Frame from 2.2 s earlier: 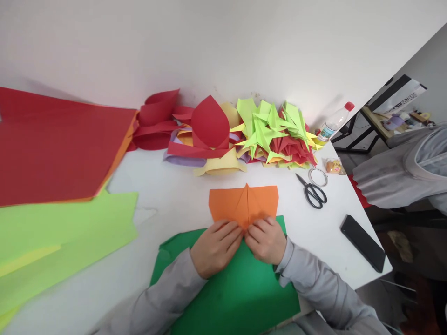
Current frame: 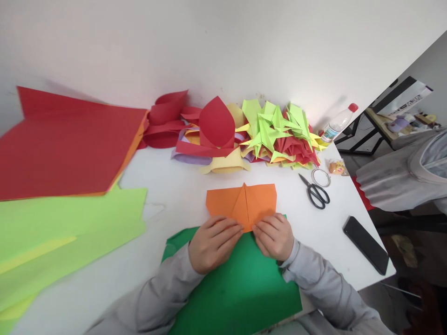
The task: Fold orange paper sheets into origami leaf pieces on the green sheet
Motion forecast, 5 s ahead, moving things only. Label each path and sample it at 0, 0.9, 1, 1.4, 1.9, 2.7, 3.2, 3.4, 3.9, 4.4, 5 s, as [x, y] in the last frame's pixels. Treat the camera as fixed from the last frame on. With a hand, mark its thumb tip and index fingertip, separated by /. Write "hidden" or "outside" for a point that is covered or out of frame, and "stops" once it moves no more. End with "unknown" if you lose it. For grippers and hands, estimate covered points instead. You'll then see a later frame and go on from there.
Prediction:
folded orange paper: [242, 206] [238, 207] [237, 207] [234, 207] [226, 205] [238, 207] [233, 206] [236, 207] [249, 204] [252, 207] [260, 204]
left hand: [236, 237]/[246, 236] [242, 238]/[250, 239] [243, 238]/[250, 240] [241, 238]/[250, 240] [236, 231]/[243, 232] [245, 236]/[250, 236] [240, 231]/[246, 232] [240, 234]/[247, 234] [231, 235]/[244, 230] [240, 240]/[249, 238] [230, 231]/[238, 229]
right hand: [254, 234]/[251, 232] [250, 236]/[253, 241] [250, 236]/[252, 240] [252, 234]/[255, 237] [268, 221]/[266, 224] [253, 236]/[256, 239] [265, 229]/[260, 226] [259, 232]/[252, 227] [261, 230]/[255, 228] [253, 236]/[247, 236] [264, 229]/[256, 227]

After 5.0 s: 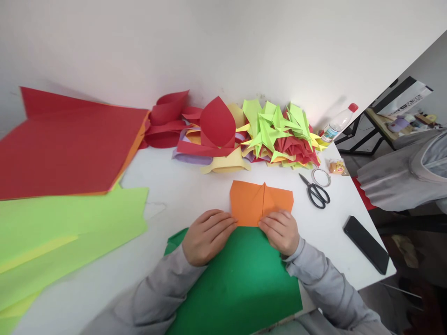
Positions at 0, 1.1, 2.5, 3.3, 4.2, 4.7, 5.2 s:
folded orange paper: [261, 204] [243, 210] [248, 219] [255, 229] [254, 231] [255, 236] [255, 237]
left hand: [231, 230]/[238, 229] [221, 228]/[233, 217] [232, 213]/[233, 211] [227, 219]/[231, 214] [236, 225]/[236, 217] [241, 230]/[243, 225] [238, 230]/[242, 232]
right hand: [264, 228]/[257, 227] [273, 215]/[283, 197] [270, 217]/[267, 212] [277, 212]/[275, 210] [274, 212]/[274, 213] stops

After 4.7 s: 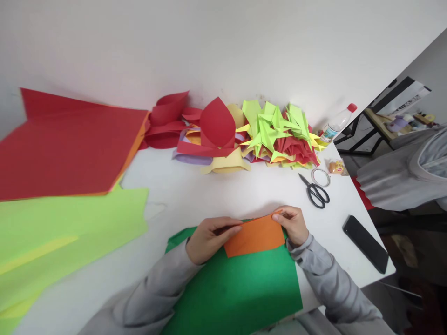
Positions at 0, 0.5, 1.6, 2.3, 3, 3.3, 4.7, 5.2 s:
folded orange paper: [255, 235] [255, 237] [255, 240] [262, 229] [258, 214] [258, 216] [254, 217] [254, 216]
left hand: [241, 230]/[244, 225] [238, 229]/[242, 231] [240, 231]/[242, 234] [231, 226]/[241, 211] [236, 225]/[232, 242] [235, 222]/[227, 240] [226, 218]/[227, 217] [228, 218]/[229, 217]
right hand: [272, 216]/[273, 216] [274, 214]/[273, 215] [267, 221]/[269, 221] [276, 208]/[275, 212] [286, 211]/[273, 217] [266, 221]/[267, 216] stops

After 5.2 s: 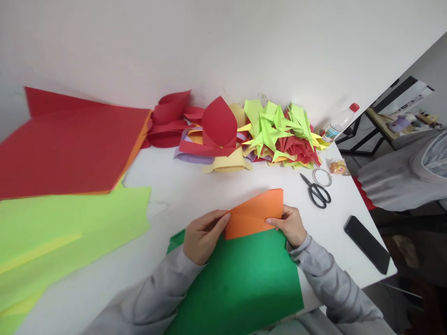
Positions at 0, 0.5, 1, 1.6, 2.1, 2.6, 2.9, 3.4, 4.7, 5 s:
folded orange paper: [256, 215] [251, 215] [254, 213] [251, 209] [262, 214] [261, 214] [261, 212] [258, 222] [258, 232] [257, 236]
left hand: [229, 217]/[231, 216] [241, 224]/[235, 238] [244, 225]/[240, 240] [241, 221]/[238, 235] [240, 219]/[246, 235] [235, 218]/[228, 244] [249, 233]/[237, 253] [245, 230]/[246, 248] [250, 229]/[241, 251] [247, 225]/[234, 247]
right hand: [265, 221]/[267, 216] [265, 224]/[266, 213] [263, 217]/[260, 225] [283, 212]/[268, 223] [258, 222]/[262, 232] [259, 222]/[260, 228] [260, 221]/[261, 225] [258, 230]/[259, 231] [257, 257]/[244, 239] [258, 261]/[243, 242]

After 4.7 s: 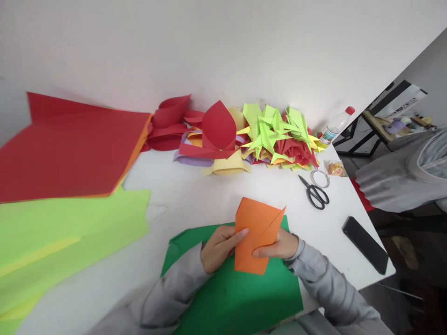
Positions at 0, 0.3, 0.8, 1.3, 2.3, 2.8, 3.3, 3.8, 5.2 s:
folded orange paper: [256, 234] [256, 237] [256, 240] [251, 243] [252, 243] [256, 223] [253, 211] [254, 210] [255, 207]
left hand: [249, 231]/[240, 253] [246, 226]/[233, 248] [238, 219]/[231, 241] [238, 219]/[235, 231] [225, 212]/[228, 234] [254, 248]/[250, 255] [253, 242]/[250, 250] [254, 245]/[251, 251] [253, 239]/[246, 243]
right hand: [256, 258]/[243, 240] [257, 262]/[242, 244] [259, 265]/[241, 243] [257, 259]/[244, 249] [258, 248]/[257, 253] [262, 227]/[259, 240] [253, 243]/[254, 249] [255, 243]/[255, 247] [255, 240]/[258, 243]

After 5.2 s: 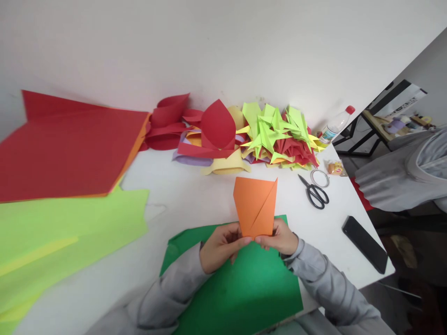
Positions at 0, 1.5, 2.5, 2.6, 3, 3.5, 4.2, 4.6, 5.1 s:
folded orange paper: [255, 207] [254, 211] [249, 216] [248, 216] [248, 217] [248, 226] [253, 247] [251, 250] [251, 252]
left hand: [252, 240]/[246, 243] [247, 231]/[237, 243] [231, 213]/[226, 228] [229, 211]/[225, 226] [228, 212]/[225, 227] [231, 214]/[228, 229] [241, 225]/[238, 239] [237, 223]/[234, 240] [234, 219]/[232, 238]
right hand: [255, 240]/[258, 243] [256, 244]/[258, 245] [256, 250]/[251, 246] [256, 250]/[250, 246] [256, 251]/[250, 247] [257, 245]/[249, 247] [262, 225]/[256, 232] [260, 229]/[254, 237] [259, 230]/[252, 235]

